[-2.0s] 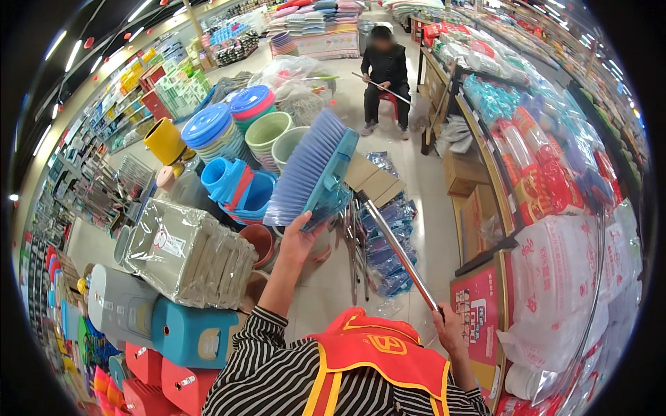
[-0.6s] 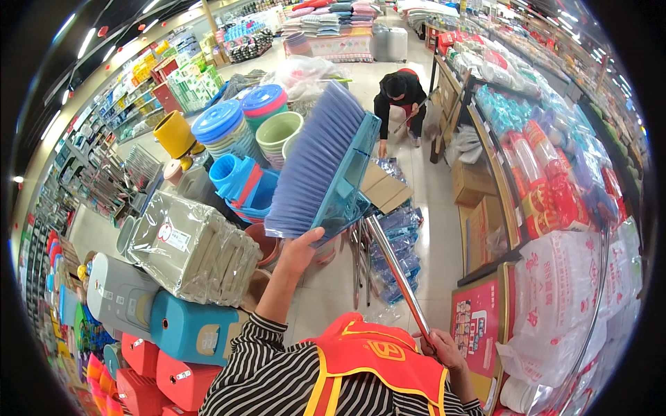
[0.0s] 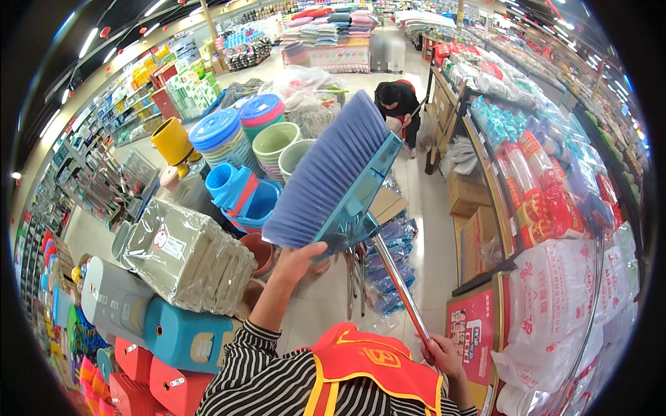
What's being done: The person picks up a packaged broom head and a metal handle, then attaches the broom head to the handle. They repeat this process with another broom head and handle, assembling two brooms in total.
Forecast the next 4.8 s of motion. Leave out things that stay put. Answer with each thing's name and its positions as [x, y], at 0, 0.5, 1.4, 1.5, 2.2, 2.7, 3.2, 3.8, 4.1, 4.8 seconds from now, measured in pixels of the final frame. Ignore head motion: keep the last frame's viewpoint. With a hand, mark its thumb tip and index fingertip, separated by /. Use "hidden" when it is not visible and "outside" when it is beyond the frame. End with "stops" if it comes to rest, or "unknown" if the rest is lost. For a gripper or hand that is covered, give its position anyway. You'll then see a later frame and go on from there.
blue broom head with purple bristles: [335, 179] [336, 180] [336, 167] [334, 161] [337, 159] [339, 158] [363, 174] [363, 168] [366, 160] [323, 193]
metal broom handle with blue tip: [412, 314] [414, 311] [404, 303] [402, 303] [401, 307] [402, 309] [411, 311] [412, 307] [410, 305] [417, 305]
left hand: [323, 245]/[318, 222] [321, 249]/[327, 228] [319, 225]/[324, 207] [318, 225]/[325, 207] [326, 217]/[334, 205] [335, 219]/[342, 206] [354, 230]/[361, 217] [359, 231]/[364, 216] [351, 224]/[365, 217] [322, 233]/[340, 209]
right hand: [427, 342]/[419, 335] [433, 344]/[422, 340] [419, 337]/[421, 320] [417, 339]/[418, 323] [417, 344]/[401, 337] [422, 342]/[400, 343] [421, 334]/[412, 331] [422, 335]/[406, 335] [416, 329]/[409, 319] [423, 320]/[430, 303]

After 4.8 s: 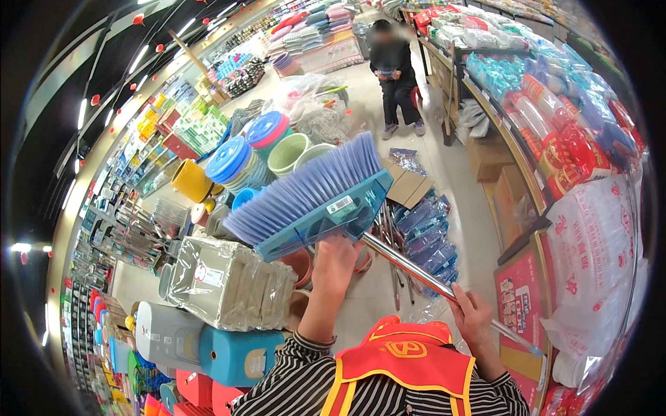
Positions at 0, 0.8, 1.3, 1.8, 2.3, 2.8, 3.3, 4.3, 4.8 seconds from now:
blue broom head with purple bristles: [314, 202] [323, 191] [318, 197] [338, 190] [357, 190] [374, 191] [382, 194] [381, 203] [387, 200]
metal broom handle with blue tip: [442, 289] [426, 310] [436, 301] [432, 304] [433, 302] [437, 303] [440, 306] [441, 295] [438, 297]
left hand: [320, 240]/[337, 212] [321, 228]/[335, 210] [331, 224]/[336, 210] [348, 219]/[354, 207] [363, 218]/[372, 209] [381, 224]/[390, 214] [388, 227]/[399, 219] [391, 231]/[398, 222] [390, 231]/[403, 223]
right hand: [452, 303]/[455, 285] [442, 327]/[429, 322] [444, 316]/[443, 294] [441, 312]/[430, 309] [439, 306]/[428, 310] [441, 298]/[433, 310] [440, 304]/[437, 314] stops

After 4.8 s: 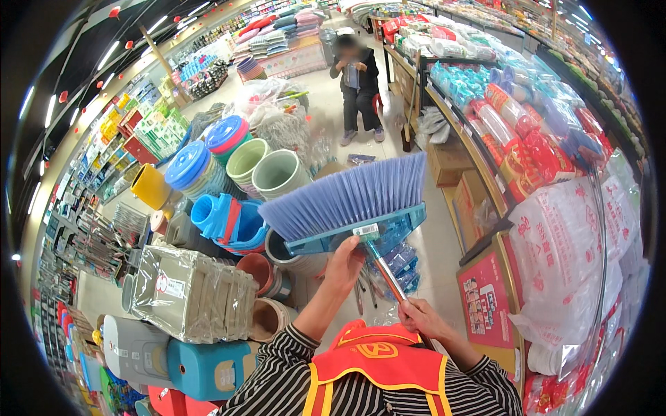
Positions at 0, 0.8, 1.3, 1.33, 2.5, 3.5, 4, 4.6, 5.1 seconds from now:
blue broom head with purple bristles: [349, 206] [324, 133] [561, 97] [568, 98] [589, 139] stops
metal broom handle with blue tip: [404, 300] [415, 280] [565, 266] [571, 261] [596, 247] [603, 275] stops
metal broom handle with blue tip: hidden [596, 364] [596, 364] [596, 364] [596, 364] [596, 364] [596, 364] [598, 350] [599, 343]
left hand: [352, 237]/[364, 229] [326, 214]/[341, 201] [405, 277]/[411, 275] [408, 277]/[414, 275] [453, 262]/[455, 260] [462, 285]/[466, 283] [435, 357]/[437, 355] [470, 380]/[468, 378] [487, 381]/[485, 377]
right hand: [401, 304]/[404, 316] [433, 314]/[439, 311] [560, 291]/[564, 294] [567, 287]/[569, 289] [595, 234]/[597, 238] [597, 282]/[609, 275] [580, 380]/[586, 379] [588, 360]/[595, 360] [586, 355]/[592, 353]

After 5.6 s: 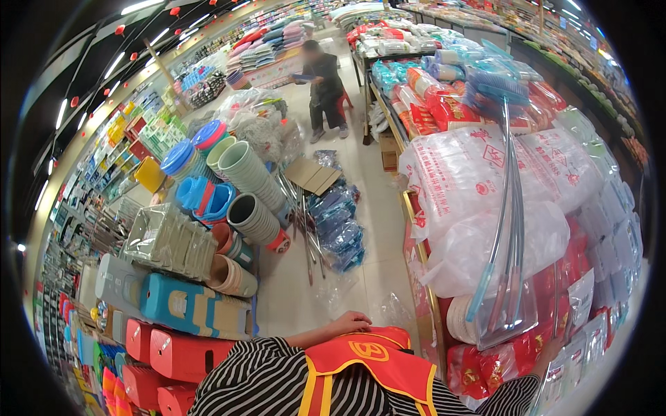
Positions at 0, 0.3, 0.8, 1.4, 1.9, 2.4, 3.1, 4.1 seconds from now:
metal broom handle with blue tip: [557, 302] [531, 300] [465, 291] [347, 265] [360, 230] [357, 219] [351, 254] [367, 254]
left hand: [369, 324]/[371, 324] [371, 324]/[374, 324] [353, 318]/[358, 320] [295, 287]/[302, 289] [297, 259]/[303, 261] [301, 241]/[307, 243] [279, 228]/[284, 231] [306, 235]/[310, 236]
right hand: [554, 338]/[564, 332] [574, 342]/[576, 344] [604, 310]/[611, 304] [342, 284]/[351, 287] [358, 230]/[355, 238] [357, 217]/[354, 227] [341, 254]/[345, 258] [363, 250]/[368, 250]

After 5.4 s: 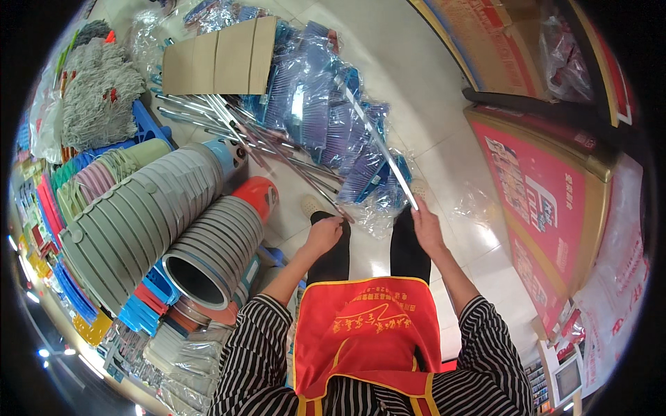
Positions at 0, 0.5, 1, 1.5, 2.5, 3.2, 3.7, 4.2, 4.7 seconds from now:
metal broom handle with blue tip: [407, 192] [401, 164] [341, 209] [394, 130] [403, 110] [413, 107] [459, 163] [475, 171] [468, 201]
plastic-wrapped red broom head: [321, 40] [321, 40] [321, 40] [321, 40] [321, 40] [321, 59] [364, 62] [421, 86] [401, 119]
plastic-wrapped blue broom head: hidden hidden [249, 133] [257, 153] stops
left hand: [338, 228]/[342, 222] [332, 223]/[333, 218] [331, 219]/[334, 215] [334, 229]/[336, 225] [334, 224]/[337, 221] [331, 231]/[333, 227] [327, 233]/[327, 228] [337, 231]/[340, 228] [354, 230]/[356, 224]
right hand: [414, 210]/[416, 196] [406, 178]/[409, 165] [365, 236]/[364, 220] [397, 137]/[400, 126] [407, 120]/[409, 109] [415, 115]/[417, 105] [462, 177]/[467, 164] [475, 177]/[482, 165] [469, 211]/[473, 199]

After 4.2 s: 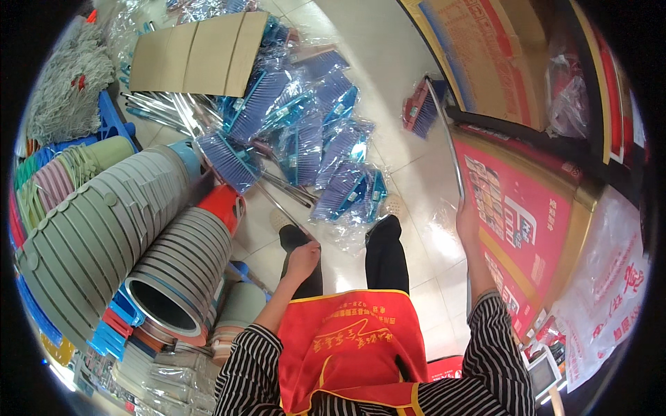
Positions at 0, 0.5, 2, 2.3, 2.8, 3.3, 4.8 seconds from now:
metal broom handle with blue tip: [461, 192] [451, 221] [282, 269] [286, 281] outside hidden hidden
plastic-wrapped red broom head: [425, 106] [400, 138] [399, 131] [460, 176] hidden hidden hidden
left hand: [316, 250]/[318, 246] [334, 250]/[336, 243] [349, 275]/[351, 282] [367, 287]/[371, 291] outside outside unknown
right hand: [461, 199]/[468, 187] [452, 231]/[456, 219] [403, 158]/[406, 163] [455, 179]/[444, 172] [579, 339]/[566, 341] unknown

